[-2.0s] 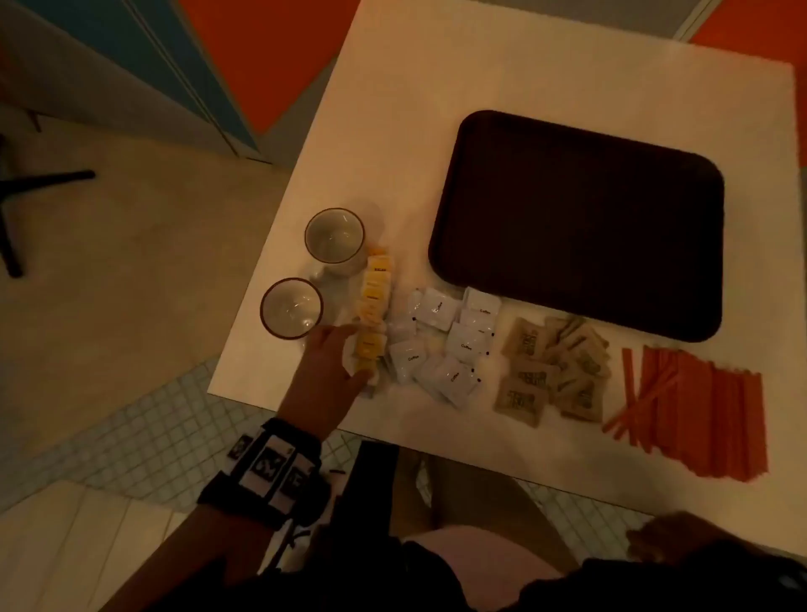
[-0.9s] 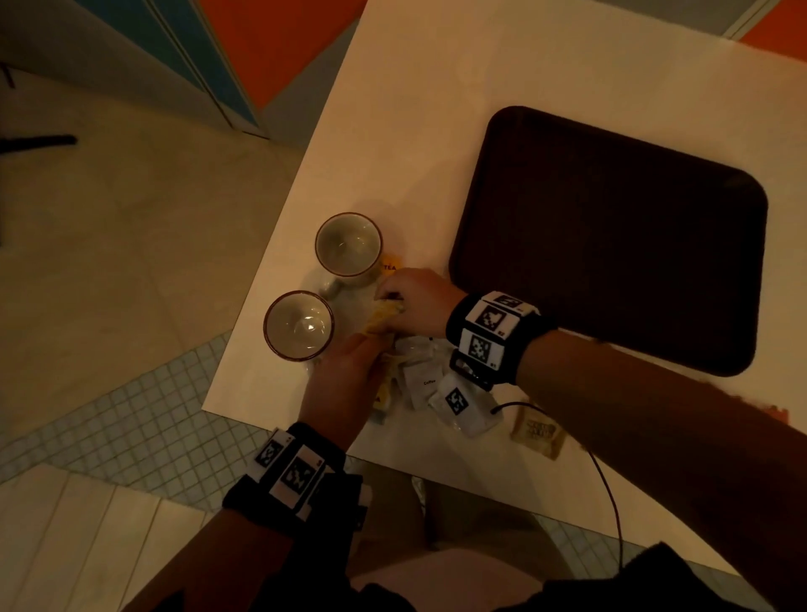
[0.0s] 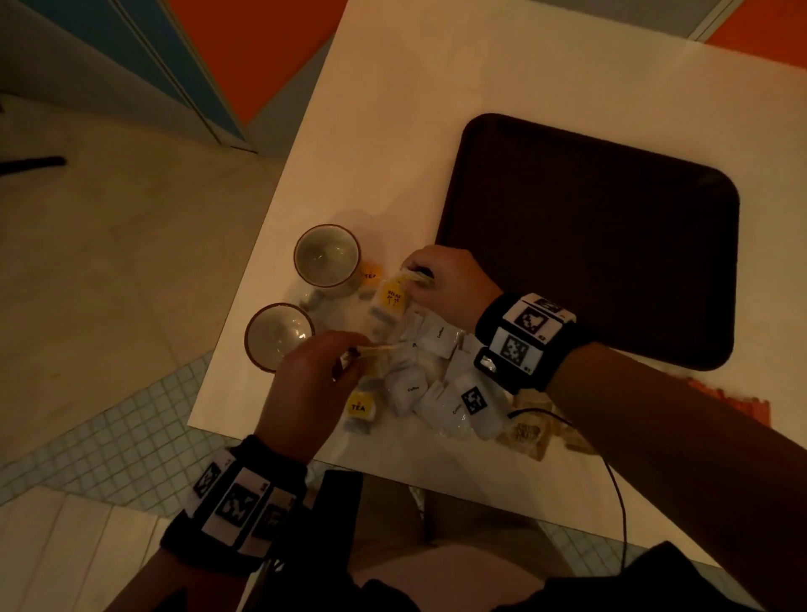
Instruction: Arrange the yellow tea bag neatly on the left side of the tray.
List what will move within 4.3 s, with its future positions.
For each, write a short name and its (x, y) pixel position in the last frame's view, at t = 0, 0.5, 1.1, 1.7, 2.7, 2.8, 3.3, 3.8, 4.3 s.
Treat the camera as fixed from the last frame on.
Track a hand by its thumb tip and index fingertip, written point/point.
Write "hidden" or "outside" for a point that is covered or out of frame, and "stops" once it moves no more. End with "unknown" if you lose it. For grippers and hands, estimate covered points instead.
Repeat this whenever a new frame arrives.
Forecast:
bunch of yellow tea bags: (371, 353) (464, 179) (515, 98) (515, 98) (515, 98) (514, 90) (493, 107) (487, 115) (484, 124)
bunch of yellow tea bags: (393, 295) (536, 178) (487, 181) (482, 174) (475, 175) (476, 174) (474, 181) stops
left hand: (364, 363)/(375, 347) (456, 173)/(449, 165) (479, 114)/(481, 104) (472, 178)/(479, 139) (469, 164)/(464, 140) (469, 157)/(464, 134) (472, 132)/(470, 117) (469, 107)/(473, 94) (464, 124)/(462, 124)
right hand: (403, 281)/(402, 272) (557, 167)/(554, 157) (494, 165)/(491, 164) (508, 172)/(512, 153) (499, 143)/(497, 134) (511, 133)/(512, 124) (501, 132)/(497, 122) (501, 157)/(498, 152) (504, 147)/(504, 130)

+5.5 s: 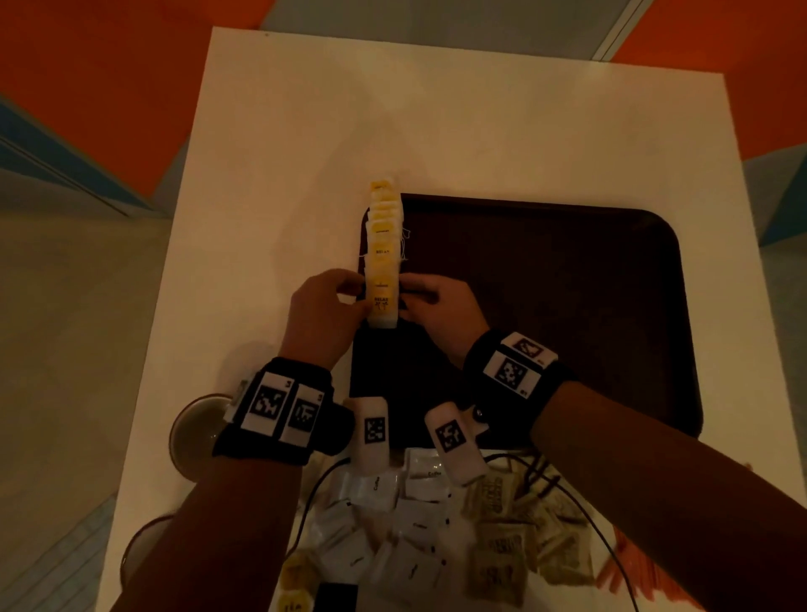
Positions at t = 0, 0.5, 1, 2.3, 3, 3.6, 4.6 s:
yellow tea bag: hidden hidden (287, 422) (289, 537) (284, 580) (283, 605) (389, 380)
yellow tea bag: (294, 602) (293, 603) (292, 604) outside outside outside (387, 319)
left hand: (370, 299)/(365, 280) (345, 461)/(360, 437) outside/(296, 582) outside outside outside (380, 310)/(382, 306)
right hand: (407, 296)/(396, 278) (411, 356)/(392, 335) (284, 429)/(288, 387) (268, 524)/(269, 528) (275, 575)/(277, 564) (265, 593)/(265, 589) (390, 363)/(387, 358)

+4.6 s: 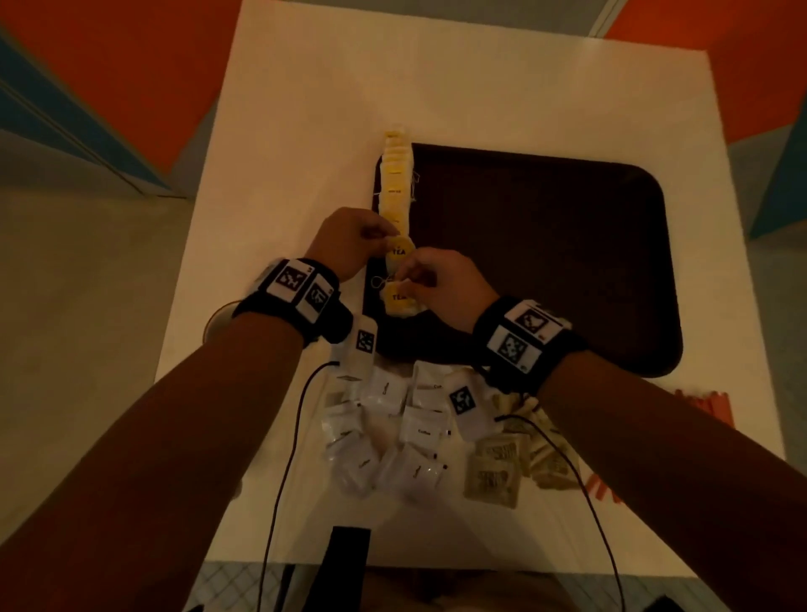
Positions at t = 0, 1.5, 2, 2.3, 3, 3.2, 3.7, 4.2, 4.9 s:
yellow tea bag: (400, 298) (389, 293) (390, 323) (390, 323) (388, 325) (389, 327) (392, 295) stops
left hand: (392, 239)/(394, 238) (369, 260)/(373, 245) (380, 286)/(376, 269) (381, 280)/(376, 256) (363, 298)/(377, 287) (361, 299)/(380, 284) (385, 289)/(383, 289) (381, 284)/(375, 280) (377, 263)/(369, 245)
right hand: (402, 283)/(399, 278) (405, 290)/(415, 274) (408, 292)/(403, 281) (415, 282)/(404, 257) (398, 340)/(388, 322) (394, 334)/(385, 323) (420, 288)/(407, 281) (408, 297)/(403, 288) (416, 271)/(418, 241)

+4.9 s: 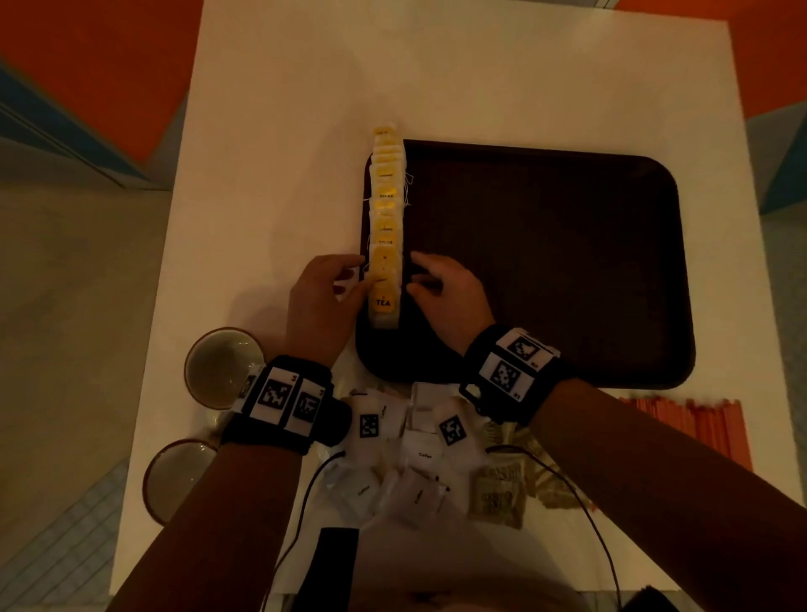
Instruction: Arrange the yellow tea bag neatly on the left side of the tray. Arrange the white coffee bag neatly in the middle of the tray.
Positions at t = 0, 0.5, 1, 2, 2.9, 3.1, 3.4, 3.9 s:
bunch of white coffee bags: (411, 418) (411, 418) (422, 425) (475, 418) (462, 422) (457, 432) (465, 427) (455, 424)
left hand: (370, 277)/(360, 257) (364, 328)/(372, 309) (396, 426)/(384, 383) (451, 431)/(434, 397) (383, 359)/(442, 364) (393, 363)/(435, 359) (408, 369)/(423, 377) (443, 403)/(448, 378)
right hand: (412, 284)/(412, 250) (455, 330)/(443, 304) (441, 446)/(449, 408) (466, 407)/(474, 367) (474, 409)/(474, 380) (461, 419)/(462, 391) (467, 402)/(477, 366) (477, 407)/(477, 370)

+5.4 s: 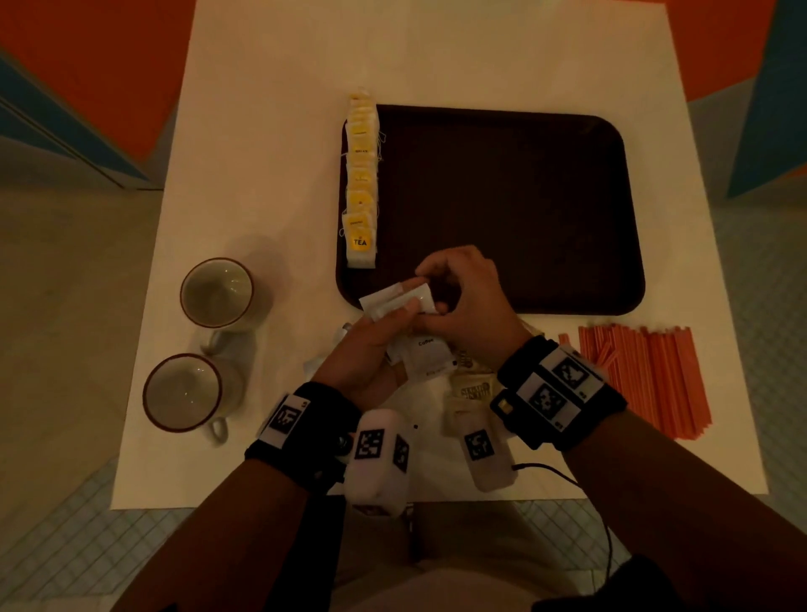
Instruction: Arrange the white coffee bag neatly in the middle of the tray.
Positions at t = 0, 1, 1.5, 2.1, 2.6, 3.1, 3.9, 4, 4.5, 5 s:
bunch of white coffee bags: (402, 309) (372, 304) (365, 325) (300, 382) (291, 401) (271, 432) (273, 417) (270, 419) (272, 411) (320, 380)
bunch of white coffee bags: (377, 421) (377, 421) (377, 421) (355, 418) (356, 416) (340, 412) (343, 410) (342, 409) (349, 394) (370, 335)
left hand: (413, 301)/(433, 290) (390, 290)/(400, 277) (395, 314)/(398, 300) (326, 380)/(324, 375) (324, 393)/(320, 396) (302, 428)/(293, 423) (314, 408)/(309, 407) (308, 407)/(302, 408) (301, 393)/(295, 383) (336, 371)/(341, 331)
right hand: (401, 319)/(414, 273) (396, 319)/(404, 308) (359, 347)/(343, 286) (378, 439)/(363, 388) (365, 435)/(365, 405) (347, 418)/(351, 395) (344, 426)/(350, 411) (341, 429)/(349, 414) (353, 403)/(360, 389) (374, 337)/(374, 319)

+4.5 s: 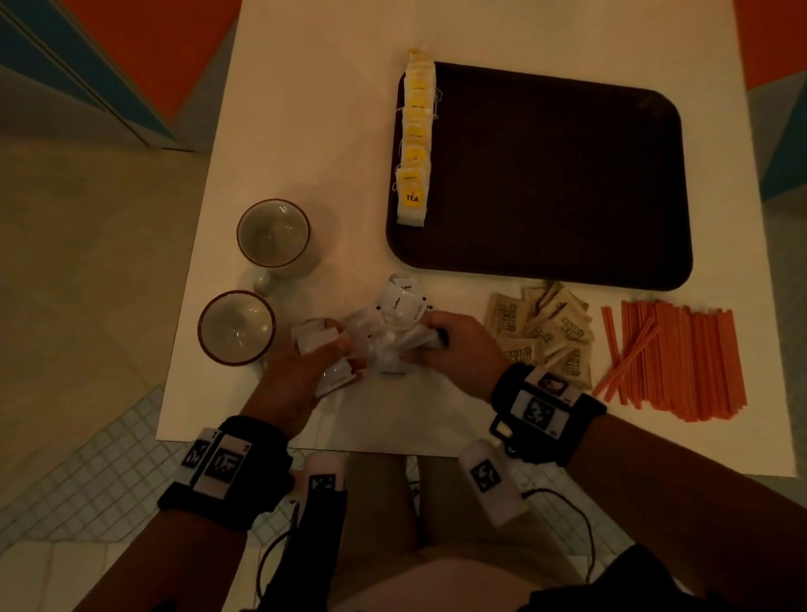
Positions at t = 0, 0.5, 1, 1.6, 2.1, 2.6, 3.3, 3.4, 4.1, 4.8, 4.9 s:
bunch of white coffee bags: (323, 353) (378, 323) (396, 290) (406, 269) (418, 271) (420, 296) (418, 302) (422, 304) (422, 294) (418, 286) (421, 271)
bunch of white coffee bags: (406, 338) (439, 277) (452, 274) (435, 279) (433, 263) (426, 296) (425, 304) (428, 306) (429, 288) (455, 239) (480, 194)
left hand: (353, 338)/(346, 329) (395, 314)/(400, 277) (388, 247)/(405, 244) (425, 252)/(420, 235) (442, 237)/(443, 243) (444, 288)/(453, 264) (436, 254)/(436, 242) (438, 254)/(438, 266) (446, 286)/(452, 272) (422, 243)/(447, 258) (428, 234)/(449, 248)
right hand: (401, 353)/(407, 342) (432, 286)/(430, 270) (434, 292)/(428, 278) (434, 279)/(427, 264) (441, 252)/(451, 249) (425, 346)/(407, 241) (405, 355)/(397, 284) (411, 344)/(401, 290) (434, 315)/(427, 245) (451, 247)/(453, 218) (475, 207)/(482, 178)

